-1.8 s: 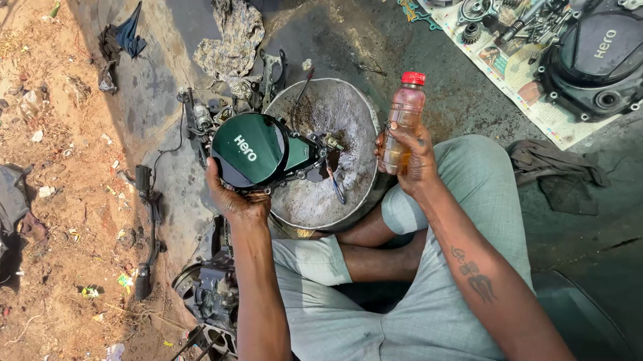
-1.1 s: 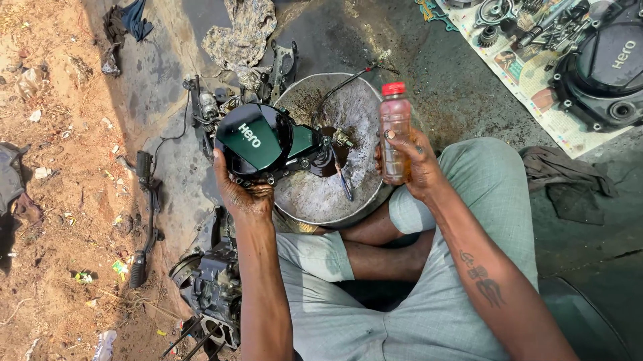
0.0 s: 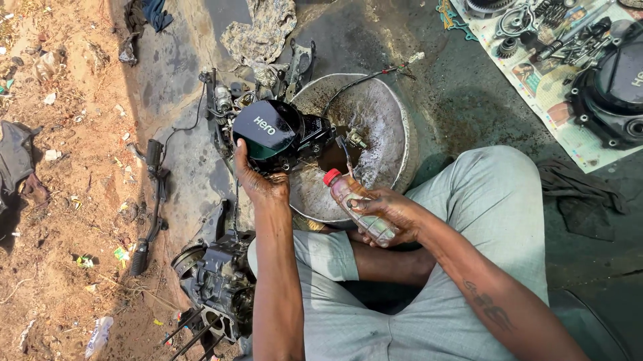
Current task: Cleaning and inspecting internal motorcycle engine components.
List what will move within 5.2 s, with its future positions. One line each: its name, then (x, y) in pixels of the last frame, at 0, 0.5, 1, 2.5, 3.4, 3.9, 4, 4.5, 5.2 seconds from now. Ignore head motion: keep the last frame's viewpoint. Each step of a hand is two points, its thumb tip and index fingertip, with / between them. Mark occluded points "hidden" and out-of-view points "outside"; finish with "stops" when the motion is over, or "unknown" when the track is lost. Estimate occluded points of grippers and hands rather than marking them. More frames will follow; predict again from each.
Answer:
black Hero stator cover with copper coils: (275, 135) (302, 97) (316, 104) (288, 88) (288, 87) (295, 83) (298, 77) (288, 64) (348, 67)
small red-capped plastic bottle of amber liquid: (360, 207) (429, 209) (395, 159) (361, 131) (303, 108) (292, 158) (296, 147) (308, 166) (427, 127)
left hand: (240, 140)/(245, 130) (318, 147)/(303, 127) (286, 165)/(299, 160) (263, 163)/(271, 156) (259, 162)/(265, 156) (263, 167)/(270, 161) (266, 167)/(271, 162) (269, 150)/(267, 152) (291, 149)/(295, 141)
right hand: (353, 203)/(352, 210) (411, 215)/(420, 215) (402, 189)/(422, 159) (395, 147)/(395, 125) (349, 117)/(334, 92) (334, 156)/(320, 143) (339, 151)/(325, 138) (354, 167)/(337, 150) (406, 143)/(417, 119)

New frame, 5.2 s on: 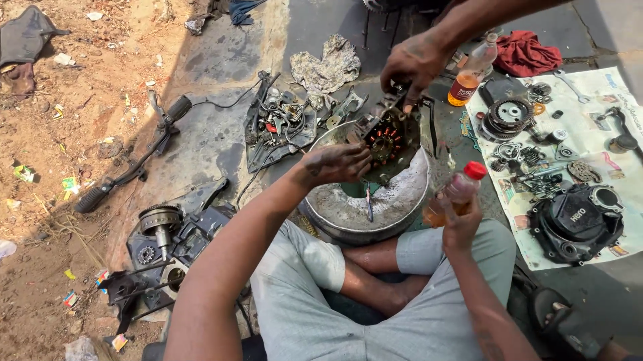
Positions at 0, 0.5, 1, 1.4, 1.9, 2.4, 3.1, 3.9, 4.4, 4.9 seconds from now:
black Hero stator cover with copper coils: (387, 138) (450, 94) (604, 100) stops
small red-capped plastic bottle of amber liquid: (454, 195) (427, 222) (408, 225) (401, 224) (411, 227) (420, 230) (420, 227) (476, 176) (452, 183) (436, 171)
short metal camshaft with bearing: (388, 175) (388, 175) (388, 175) (388, 175) (388, 175) (388, 175) (376, 175) (335, 157) (330, 149) (310, 151)
blue toothbrush: (369, 203) (369, 203) (369, 203) (369, 203) (369, 203) (369, 203) (369, 203) (369, 203) (369, 203) (333, 158)
left hand: (354, 160)/(361, 156) (393, 138)/(408, 139) (340, 201)/(338, 194) (339, 209)/(337, 201) (346, 211)/(344, 207) (372, 206)/(367, 199) (371, 183)/(371, 189) (337, 184)/(349, 186) (344, 186)/(347, 185) (333, 184)/(341, 181)
right hand: (435, 199)/(448, 187) (415, 225)/(425, 215) (393, 227)/(408, 214) (385, 230)/(399, 219) (401, 233)/(406, 220) (411, 231)/(417, 220) (412, 228)/(416, 218) (457, 174)/(480, 169) (444, 172)/(461, 173) (371, 207)/(374, 195)

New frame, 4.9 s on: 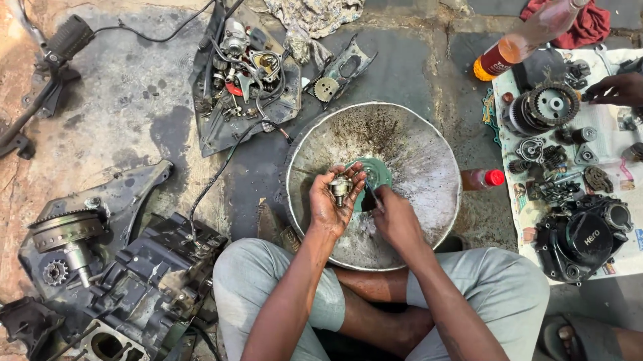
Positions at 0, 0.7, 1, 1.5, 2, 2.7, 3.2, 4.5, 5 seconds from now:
short metal camshaft with bearing: (341, 189) (326, 186) (332, 187) (327, 181) (329, 183) (336, 184) (323, 188) (320, 180) (320, 169)
blue toothbrush: (374, 195) (347, 202) (348, 206) (389, 195) (388, 199) (355, 212) (370, 203) (368, 190) (364, 190)
left hand: (331, 174)/(342, 169) (337, 168)/(357, 161) (345, 169)/(361, 169) (341, 167)/(358, 154) (350, 166)/(362, 167) (358, 162)/(374, 166) (340, 169)/(356, 170) (333, 167)/(346, 164) (342, 160)/(349, 157)
right hand: (381, 208)/(382, 189) (358, 220)/(356, 225) (367, 227)/(368, 231) (405, 211)/(409, 221) (394, 211)/(399, 223) (365, 227)/(369, 232) (385, 220)/(385, 207) (391, 210)/(391, 183) (378, 215)/(380, 189)

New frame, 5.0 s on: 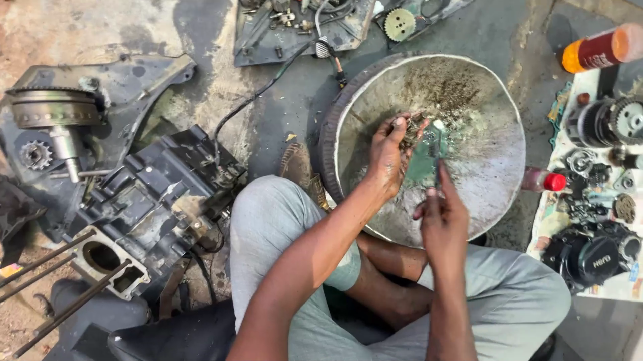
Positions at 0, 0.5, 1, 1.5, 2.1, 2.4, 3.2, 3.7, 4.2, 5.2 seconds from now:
short metal camshaft with bearing: (410, 130) (422, 132) (409, 146) (408, 145) (397, 143) (408, 132) hidden hidden (405, 130) (409, 131)
blue toothbrush: (437, 165) (437, 165) (416, 172) (414, 167) (435, 181) (425, 157) (428, 166) (431, 172) (445, 157) (414, 175)
left hand: (404, 118)/(410, 116) (416, 122)/(426, 122) (406, 123)/(411, 128) (395, 118)/(424, 125) (390, 121)/(411, 120) (404, 122)/(412, 115) (437, 132)/(439, 165) (414, 122)/(413, 126) (426, 125)/(422, 123) (407, 113)/(420, 125)
right hand: (431, 193)/(440, 165) (433, 204)/(437, 176) (424, 187)/(418, 163) (414, 192)/(423, 166) (437, 206)/(443, 182) (433, 172)/(431, 155) (424, 195)/(429, 178) (435, 192)/(436, 177) (442, 183)/(450, 157) (429, 201)/(425, 182)

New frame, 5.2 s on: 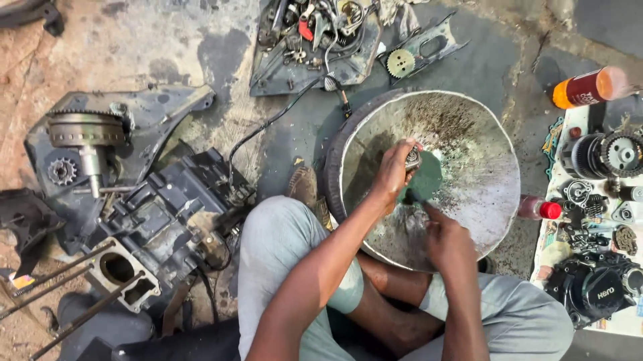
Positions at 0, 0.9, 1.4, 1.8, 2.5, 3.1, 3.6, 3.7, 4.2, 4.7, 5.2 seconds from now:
short metal camshaft with bearing: (412, 157) (392, 161) (396, 166) (410, 166) (414, 159) (426, 174) (427, 181) (422, 181) (402, 167) (411, 187) (410, 198)
blue toothbrush: (418, 200) (407, 181) (418, 192) (421, 190) (427, 202) (430, 236) stops
left hand: (410, 140)/(423, 152) (385, 147)/(406, 142) (382, 141)/(397, 159) (400, 149)/(413, 156) (423, 159)/(418, 147) (431, 188)/(428, 147) (430, 186)/(427, 169) (428, 184)/(423, 166) (412, 166)/(411, 161) (414, 167)/(424, 177) (422, 184)/(418, 191)
right hand: (432, 224)/(428, 206) (411, 212)/(414, 188) (422, 213)/(421, 190) (420, 199)/(426, 179) (429, 223)/(435, 204) (435, 180)/(444, 160) (465, 169)/(467, 159) (457, 172)/(462, 162) (436, 188)/(441, 169) (470, 199)/(478, 187) (526, 193)/(531, 204)

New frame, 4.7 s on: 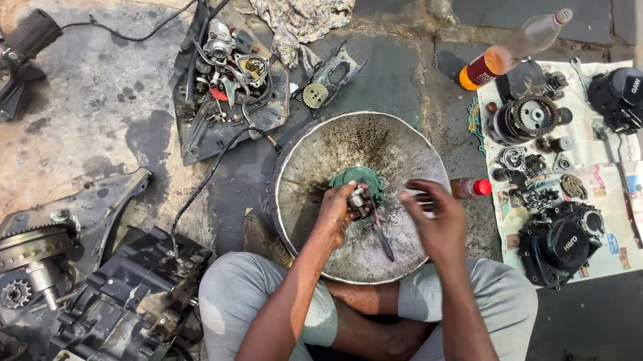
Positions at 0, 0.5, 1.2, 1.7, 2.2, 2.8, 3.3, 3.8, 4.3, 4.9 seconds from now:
small red-capped plastic bottle of amber liquid: (469, 188) (469, 188) (522, 174) (430, 210) (432, 227) (433, 233) (420, 237) (424, 232) (409, 244) (432, 247)
short metal camshaft with bearing: (358, 201) (359, 211) (356, 214) (367, 212) (364, 218) (369, 209) (362, 199) (361, 196) (360, 192) (352, 190)
left hand: (353, 182)/(367, 187) (366, 195)/(366, 202) (357, 198)/(371, 185) (370, 186)/(383, 202) (365, 183)/(386, 213) (370, 191)/(381, 180) (358, 176)/(370, 191) (354, 173)/(368, 189) (350, 173)/(370, 180) (341, 173)/(366, 174)
right hand: (402, 198)/(408, 184) (471, 173)/(481, 181) (521, 169)/(506, 167) (404, 213)/(435, 186) (436, 235)/(468, 212) (428, 232)/(474, 210) (416, 235)/(474, 216) (415, 238)/(467, 214) (406, 240)/(452, 220) (430, 251)/(480, 227)

